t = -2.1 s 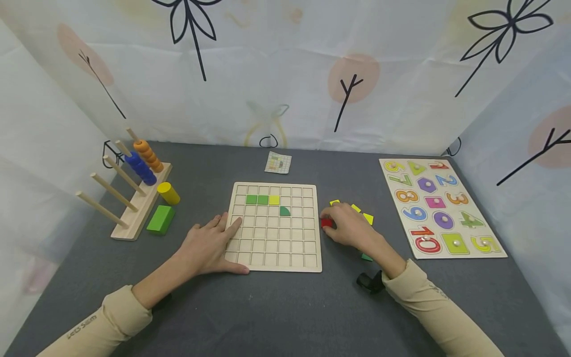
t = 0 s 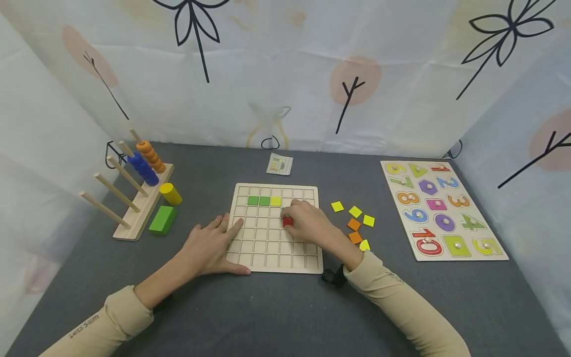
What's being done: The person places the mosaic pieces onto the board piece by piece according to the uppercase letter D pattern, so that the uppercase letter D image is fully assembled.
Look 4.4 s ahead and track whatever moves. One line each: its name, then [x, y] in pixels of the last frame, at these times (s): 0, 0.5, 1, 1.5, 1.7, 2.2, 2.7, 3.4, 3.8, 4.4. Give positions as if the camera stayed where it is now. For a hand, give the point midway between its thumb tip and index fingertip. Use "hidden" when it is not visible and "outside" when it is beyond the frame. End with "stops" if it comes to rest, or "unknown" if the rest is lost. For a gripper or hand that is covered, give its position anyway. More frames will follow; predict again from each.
right hand: [283, 224] [281, 227] [281, 226] [282, 225] [282, 226] [282, 227] [292, 228] [343, 229] [358, 242] [363, 264]

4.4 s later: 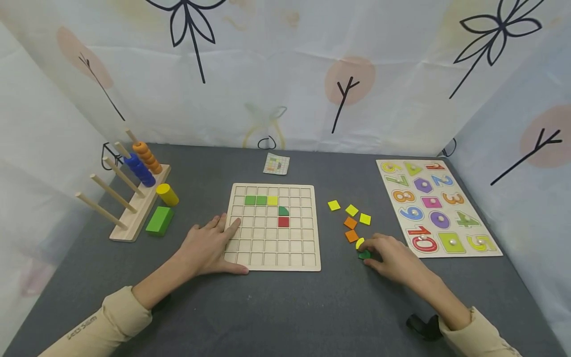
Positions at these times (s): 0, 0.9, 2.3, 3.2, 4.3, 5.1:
green quarter-circle tile: [364, 255] [344, 250] [334, 245] [299, 231] [284, 232] [283, 233]
right hand: [360, 262] [336, 252] [327, 249] [293, 236] [279, 235] [281, 234]

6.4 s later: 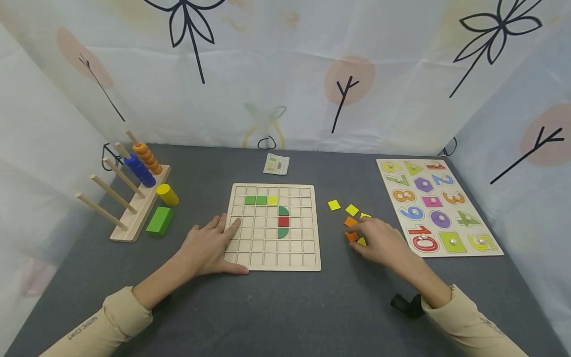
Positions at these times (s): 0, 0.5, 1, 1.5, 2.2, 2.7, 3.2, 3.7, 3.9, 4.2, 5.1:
yellow quarter-circle tile: [361, 242] [361, 245] [353, 249] [340, 248] [330, 245] [329, 243] [328, 241] [308, 236] [301, 236] [285, 239] [269, 243]
right hand: [347, 242] [356, 251] [347, 252] [331, 250] [327, 250] [324, 248] [322, 245] [303, 240] [294, 241] [277, 245] [262, 249]

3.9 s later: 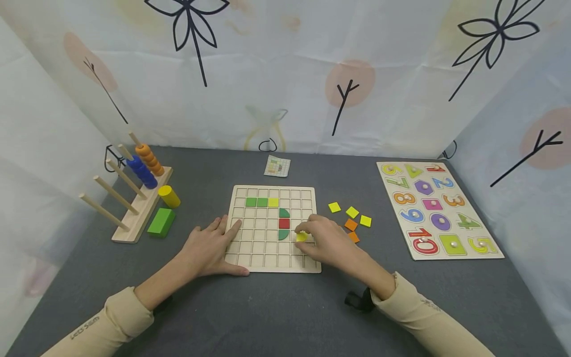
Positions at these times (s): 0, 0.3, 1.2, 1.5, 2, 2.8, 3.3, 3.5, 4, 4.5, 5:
yellow quarter-circle tile: [302, 237] [285, 240] [270, 245] stops
right hand: [295, 242] [278, 246] [263, 251] [266, 248] [265, 249] [303, 239] [337, 244] [341, 245] [343, 243] [343, 241] [338, 241]

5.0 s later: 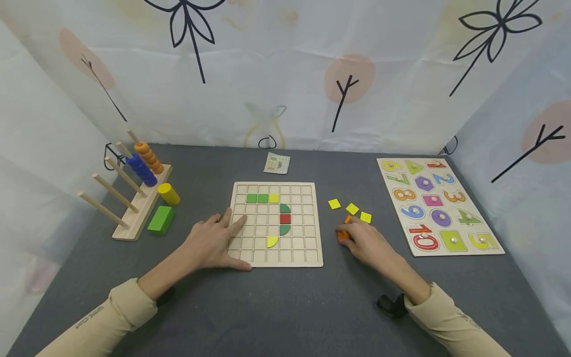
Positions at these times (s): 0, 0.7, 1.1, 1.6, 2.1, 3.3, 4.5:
orange square tile: [343, 235] [335, 232] [308, 231] [274, 235] [262, 241] stops
right hand: [337, 238] [331, 236] [305, 234] [271, 238] [259, 244] [259, 240] [334, 223]

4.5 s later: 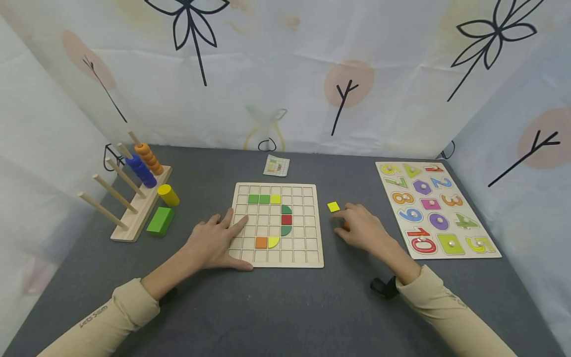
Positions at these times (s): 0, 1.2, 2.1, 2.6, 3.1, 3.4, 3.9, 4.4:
orange square tile: hidden [343, 227] [330, 228] [302, 228] [269, 232] [256, 238] [250, 242] [248, 243]
right hand: [333, 225] [339, 231] [327, 231] [299, 231] [266, 236] [252, 241] [248, 245] [246, 245]

